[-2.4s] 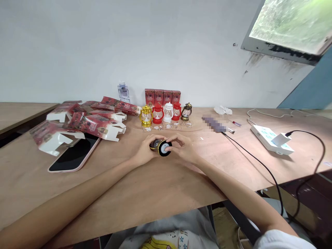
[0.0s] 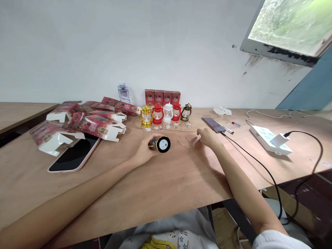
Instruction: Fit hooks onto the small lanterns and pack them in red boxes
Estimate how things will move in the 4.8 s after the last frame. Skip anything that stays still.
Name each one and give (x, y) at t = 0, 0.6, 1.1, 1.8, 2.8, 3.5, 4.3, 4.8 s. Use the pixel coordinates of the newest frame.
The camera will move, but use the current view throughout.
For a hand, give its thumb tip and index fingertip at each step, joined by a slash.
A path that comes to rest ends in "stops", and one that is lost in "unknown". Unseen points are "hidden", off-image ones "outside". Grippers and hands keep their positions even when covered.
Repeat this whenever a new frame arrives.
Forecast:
bronze mini lantern: (160, 144) (158, 143) (158, 143) (159, 146) (152, 137) (153, 137) (158, 140) (158, 140)
thin wire hook: (185, 143) (185, 143) (185, 143) (185, 143) hidden (177, 146) (175, 144) (174, 144)
small white battery cover: (199, 136) (168, 141) (164, 144) hidden hidden hidden hidden hidden
left hand: (164, 151)/(163, 138) (161, 147)/(160, 137) (158, 147)/(161, 137) (154, 148)/(163, 138) (154, 133)/(154, 133) (150, 133)/(154, 132) (156, 137)/(160, 136) (157, 137)/(161, 136)
right hand: (203, 138)/(198, 135) (172, 142)/(167, 143) (172, 147)/(163, 146) (170, 153)/(163, 155) (180, 143)/(175, 136) (176, 134)/(175, 134) (176, 138)/(176, 139) (176, 140)/(175, 141)

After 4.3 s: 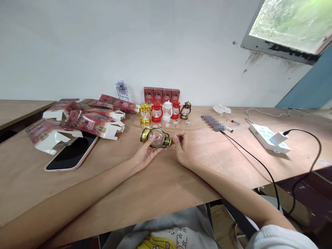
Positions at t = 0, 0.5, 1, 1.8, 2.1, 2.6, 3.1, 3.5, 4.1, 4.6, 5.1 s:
bronze mini lantern: (157, 138) (157, 138) (156, 138) (155, 138) (155, 137) (154, 137) (153, 136) (153, 137) (151, 134) (155, 135) (166, 135)
left hand: (155, 135)/(159, 134) (156, 135)/(160, 134) (153, 134)/(159, 134) (152, 134)/(157, 133) (151, 134)/(158, 132) (151, 134)/(156, 131) (150, 132)/(155, 131) (149, 132)/(155, 131) (153, 134)/(153, 129) (155, 134)/(157, 130) (161, 140)/(159, 134)
right hand: (175, 136)/(175, 137) (175, 138)/(174, 139) (174, 139)/(172, 140) (173, 140)/(170, 144) (174, 139)/(170, 142) (174, 138)/(170, 139) (169, 135)/(169, 141) (170, 135)/(170, 141) (174, 135)/(170, 139) (168, 137)/(169, 133) (177, 129)/(179, 126)

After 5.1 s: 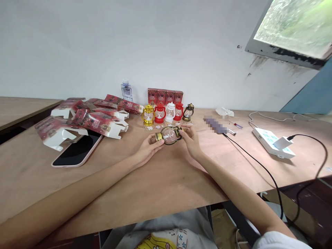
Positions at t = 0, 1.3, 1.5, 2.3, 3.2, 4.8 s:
bronze mini lantern: (169, 136) (195, 132) stops
red lantern box: (99, 123) (137, 134) (139, 138) (142, 142) (136, 150) (153, 135)
left hand: (164, 141)/(162, 134) (145, 153)/(147, 150) (147, 155)/(148, 151) (147, 158)/(151, 154) (146, 163)/(147, 163) unknown
right hand: (180, 130)/(181, 127) (161, 156)/(155, 149) (158, 160)/(157, 157) (162, 154)/(158, 148) (161, 164)/(156, 156) (156, 157)/(155, 147)

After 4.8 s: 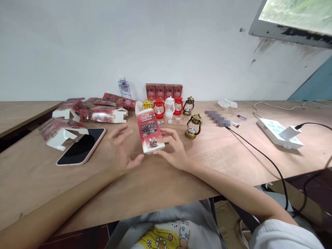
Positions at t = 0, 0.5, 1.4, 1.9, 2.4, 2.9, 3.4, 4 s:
bronze mini lantern: (193, 127) (193, 127) (158, 122) (157, 108) (145, 118) (151, 126) (156, 138) hidden
red lantern box: (150, 131) (151, 142) (153, 150) (157, 142) (156, 143) (156, 144) (158, 146) (157, 148)
right hand: (155, 153)/(154, 143) (182, 125)/(179, 114) (157, 99)/(155, 86) (147, 104)/(145, 82) (135, 110)/(138, 90) (142, 133)/(146, 118) (159, 117)/(152, 124) (146, 136)/(133, 132)

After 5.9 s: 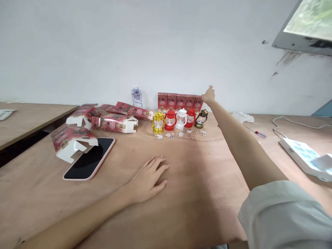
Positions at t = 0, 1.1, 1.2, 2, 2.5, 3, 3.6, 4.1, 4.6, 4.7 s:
gold mini lantern: (158, 122) (180, 131) (182, 140) (188, 143) (184, 146) (183, 146) (184, 147) (182, 146) stops
small white battery cover: (160, 137) (159, 136) (160, 136) (170, 150) (174, 155) stops
left hand: (165, 180)/(171, 167) (161, 139)/(160, 133) (163, 138)/(160, 133) (167, 142)/(165, 144) (160, 138)/(159, 137) (162, 134)/(162, 137) (190, 146)/(185, 146) (176, 133)/(174, 134) (157, 136)/(157, 135) (156, 136)/(157, 137)

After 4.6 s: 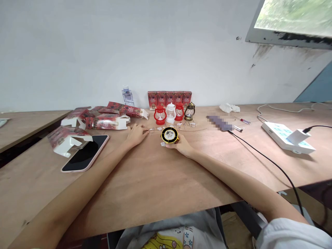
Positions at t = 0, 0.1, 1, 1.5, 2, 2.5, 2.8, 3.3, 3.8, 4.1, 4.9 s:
left hand: (149, 131)/(150, 131) (148, 131)/(149, 132) (173, 133)/(170, 135) (155, 122)/(156, 122) (153, 129)/(154, 130) (151, 130)/(152, 130) (151, 130)/(152, 131) (173, 124)/(172, 126) (174, 128)/(174, 133) (173, 129)/(172, 132) (178, 133)/(177, 127)

